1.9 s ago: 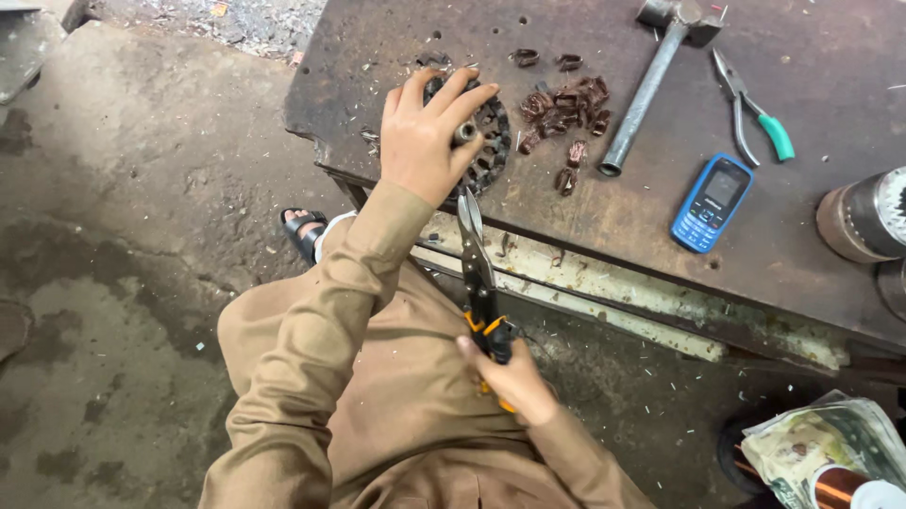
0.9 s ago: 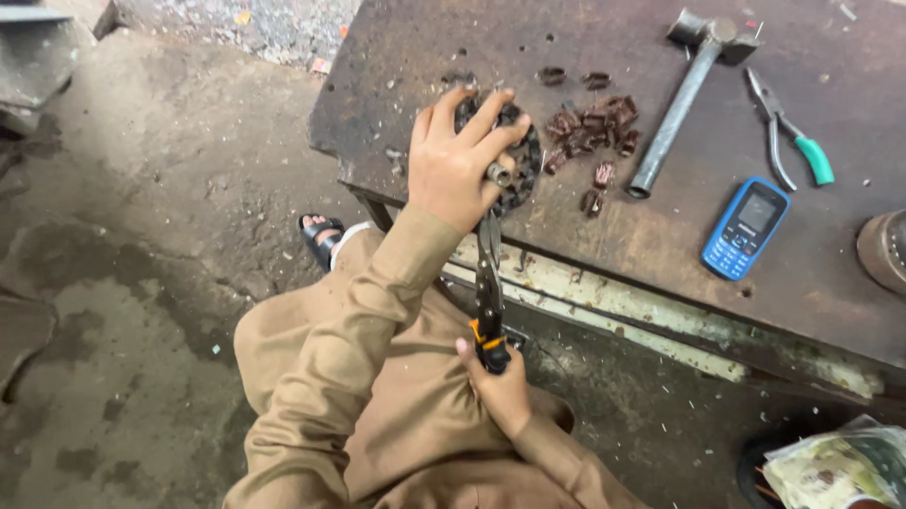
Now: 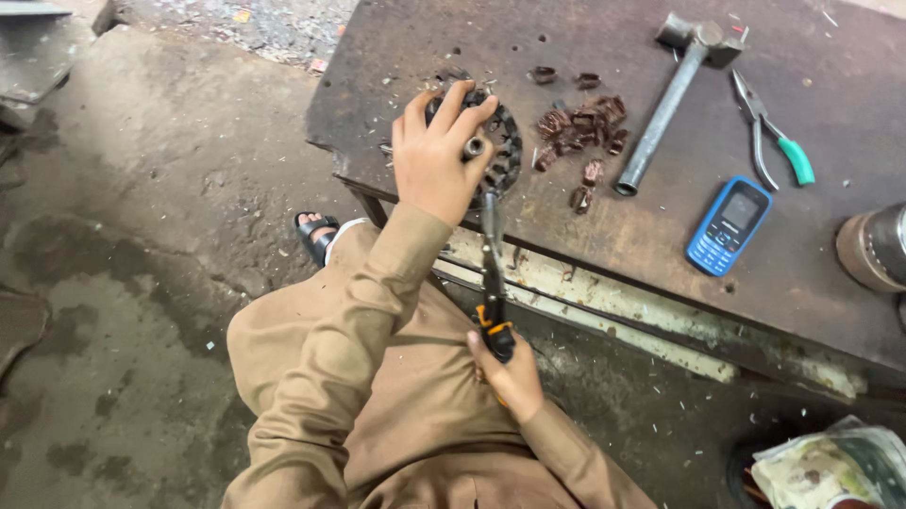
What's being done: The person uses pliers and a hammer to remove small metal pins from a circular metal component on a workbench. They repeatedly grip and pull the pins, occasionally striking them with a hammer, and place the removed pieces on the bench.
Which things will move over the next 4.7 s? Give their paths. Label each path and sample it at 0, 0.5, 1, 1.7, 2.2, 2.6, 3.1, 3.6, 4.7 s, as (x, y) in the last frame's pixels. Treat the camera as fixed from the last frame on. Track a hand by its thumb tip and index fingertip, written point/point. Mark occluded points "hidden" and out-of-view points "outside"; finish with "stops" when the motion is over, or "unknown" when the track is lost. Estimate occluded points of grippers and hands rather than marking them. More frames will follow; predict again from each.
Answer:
black and orange tin snips: (493, 293) (496, 306) (489, 306) (482, 300) (470, 284) (475, 292) (466, 281) (490, 280) (499, 306)
round slotted metal stator with shaft: (469, 144) (466, 155) (465, 158) (458, 152) (465, 145) (464, 142) (456, 154) (462, 155) (450, 157)
left hand: (486, 142)/(490, 102) (483, 139)/(497, 95) (471, 142)/(497, 112) (472, 137)/(490, 105) (472, 137)/(493, 101) (475, 138)/(497, 100) (469, 145)/(493, 107) (476, 145)/(499, 114) (463, 134)/(473, 95)
right hand: (472, 337)/(478, 350) (484, 363)/(488, 379) (479, 356)/(471, 362) (481, 351)/(475, 347) (448, 330)/(452, 334) (461, 336)/(460, 344) (453, 321)/(457, 319) (479, 316)/(487, 326) (491, 360)/(488, 357)

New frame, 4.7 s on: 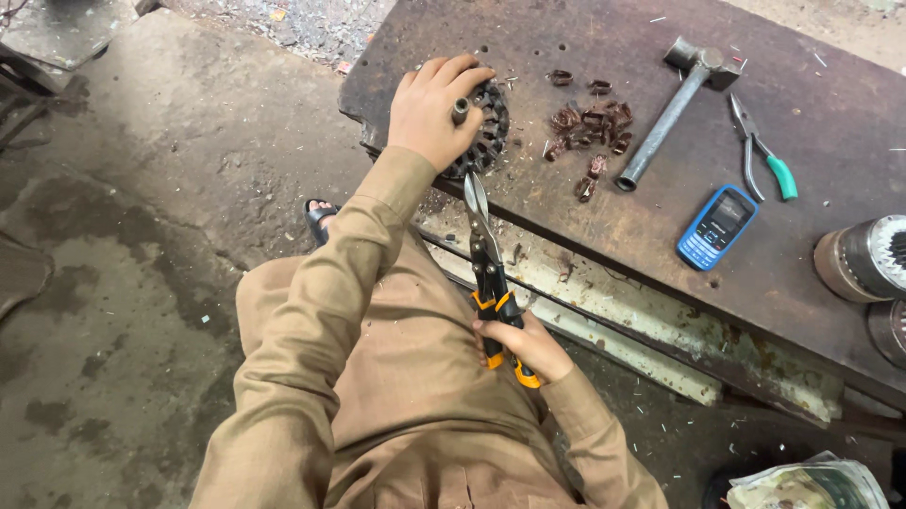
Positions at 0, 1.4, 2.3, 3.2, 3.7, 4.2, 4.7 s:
black and orange tin snips: (490, 276) (487, 270) (451, 266) (447, 266) (450, 267) (476, 267) (441, 253)
left hand: (473, 106)/(485, 71) (470, 101)/(484, 67) (470, 106)/(493, 72) (475, 108)/(497, 80) (472, 109)/(487, 81) (475, 105)/(492, 76) (460, 93)/(475, 65)
right hand: (478, 325)/(475, 324) (489, 302)/(473, 310) (430, 296)/(435, 308) (423, 300)/(429, 312) (426, 305)/(432, 311) (466, 305)/(467, 311) (420, 291)/(429, 299)

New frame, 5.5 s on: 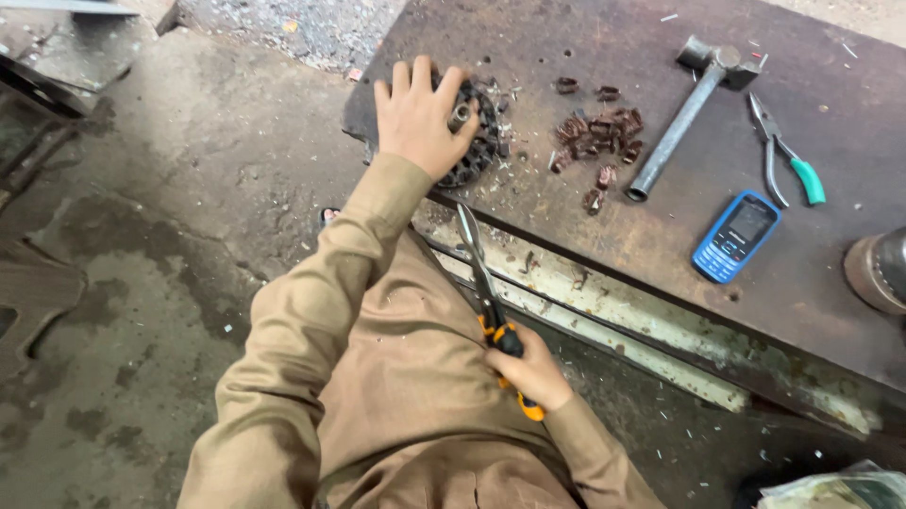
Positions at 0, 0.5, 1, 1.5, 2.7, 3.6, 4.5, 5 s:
black and orange tin snips: (488, 300) (484, 287) (483, 273) (485, 269) (466, 282) (476, 275) (469, 278) (461, 260)
left hand: (470, 116)/(458, 80) (450, 104)/(454, 74) (448, 105)/(455, 79) (450, 108)/(459, 76) (442, 109)/(453, 73) (441, 111)/(445, 72) (449, 112)/(458, 73) (449, 119)/(464, 77)
right hand: (485, 355)/(485, 344) (477, 337)/(472, 332) (481, 316)/(473, 317) (480, 316)/(472, 304) (450, 327)/(456, 323) (455, 321)/(461, 330) (451, 318)/(457, 329) (446, 285)/(449, 280)

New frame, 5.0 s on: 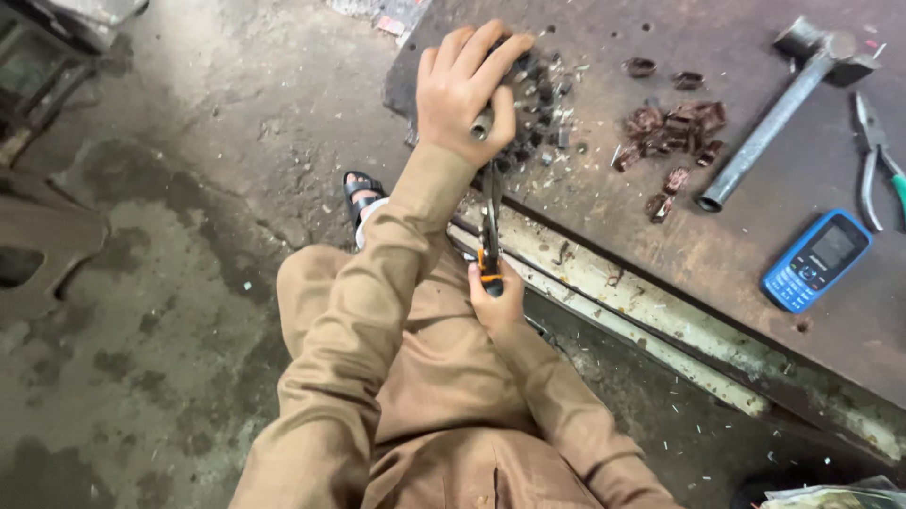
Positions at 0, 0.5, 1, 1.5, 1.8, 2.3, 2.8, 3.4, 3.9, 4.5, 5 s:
black and orange tin snips: (490, 238) (512, 263) (489, 254) (485, 246) (484, 256) (516, 267) (530, 274) (540, 267) (533, 268) (534, 251) (510, 260)
round slotted metal stator with shaft: (494, 107) (490, 124) (473, 115) (474, 113) (476, 126) (477, 125) (477, 125) (477, 125) (477, 125) (477, 125) (485, 118)
left hand: (495, 88)/(519, 37) (505, 85)/(527, 38) (495, 80)/(517, 39) (488, 78)/(508, 31) (493, 79)/(513, 37) (541, 101)/outside (556, 288)/(567, 292) (578, 314)/(587, 325) (563, 314)/(562, 329) (545, 296)/(561, 310) (530, 86)/(517, 66)
right hand: (473, 264)/(477, 258) (491, 300)/(496, 307) (460, 277)/(464, 290) (465, 275)/(471, 276) (464, 281)/(470, 293) (485, 310)/(492, 322) (525, 320)/(507, 345) (520, 372)/(525, 371) (519, 334)/(518, 335) (542, 321)/(525, 345) (494, 339)/(511, 346)

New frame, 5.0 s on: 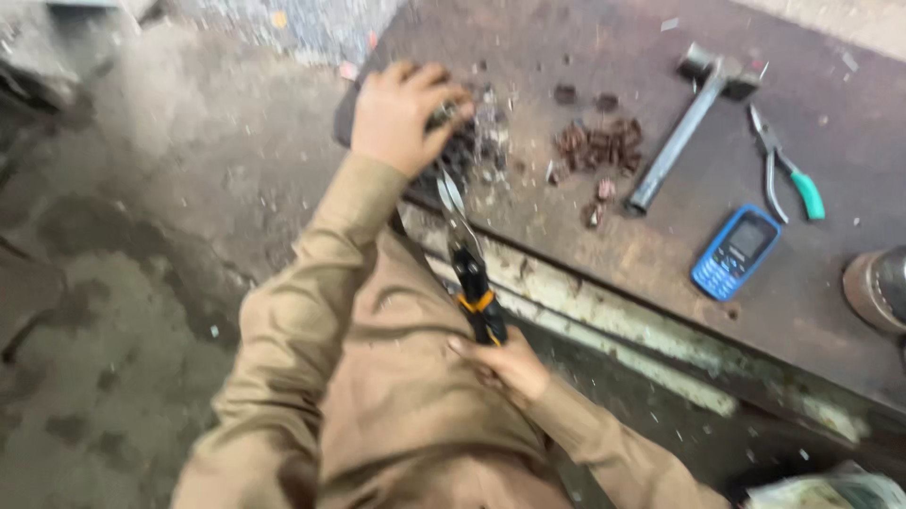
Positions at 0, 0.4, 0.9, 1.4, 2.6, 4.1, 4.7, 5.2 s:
black and orange tin snips: (469, 269) (462, 269) (456, 277) (462, 270) (468, 283) (453, 268) (481, 272) (450, 256)
left hand: (473, 111)/(462, 95) (458, 104)/(468, 89) (461, 112)/(472, 94) (459, 108)/(469, 93) (463, 111)/(469, 83) (436, 110)/(453, 76) (443, 109)/(459, 73) (434, 99)/(444, 59)
right hand: (456, 342)/(473, 350) (452, 338)/(458, 350) (441, 341)/(456, 361) (462, 330)/(461, 347) (458, 360)/(458, 359) (440, 320)/(449, 317) (479, 324)/(484, 325) (432, 299)/(443, 298)

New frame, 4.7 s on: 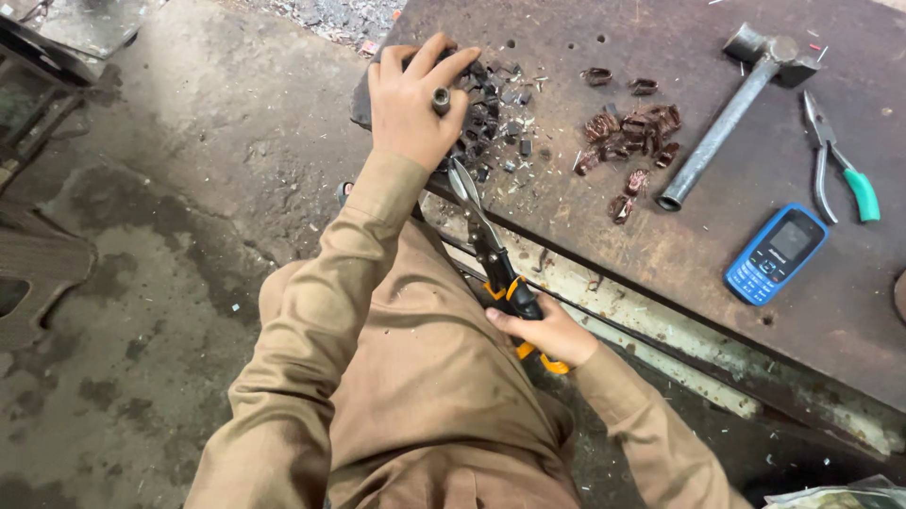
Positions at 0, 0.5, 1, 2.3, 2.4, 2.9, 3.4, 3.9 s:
black and orange tin snips: (495, 263) (464, 245) (513, 255) (462, 243) (477, 256) (468, 239) (494, 271) (492, 265)
round slotted metal stator with shaft: (444, 112) (436, 110) (440, 104) (425, 97) (432, 100) (426, 106) (416, 102) (423, 107)
left hand: (454, 91)/(471, 51) (445, 80)/(455, 35) (450, 79)/(465, 38) (428, 73)/(438, 32) (437, 74)/(447, 33) (441, 88)/(452, 48) (417, 72)/(402, 38) (431, 80)/(433, 38)
right hand: (492, 317)/(498, 318) (445, 290)/(456, 288) (513, 313)/(510, 301) (448, 295)/(461, 283) (463, 307)/(474, 295) (459, 288)/(477, 293) (490, 336)/(496, 317) (489, 327)/(497, 327)

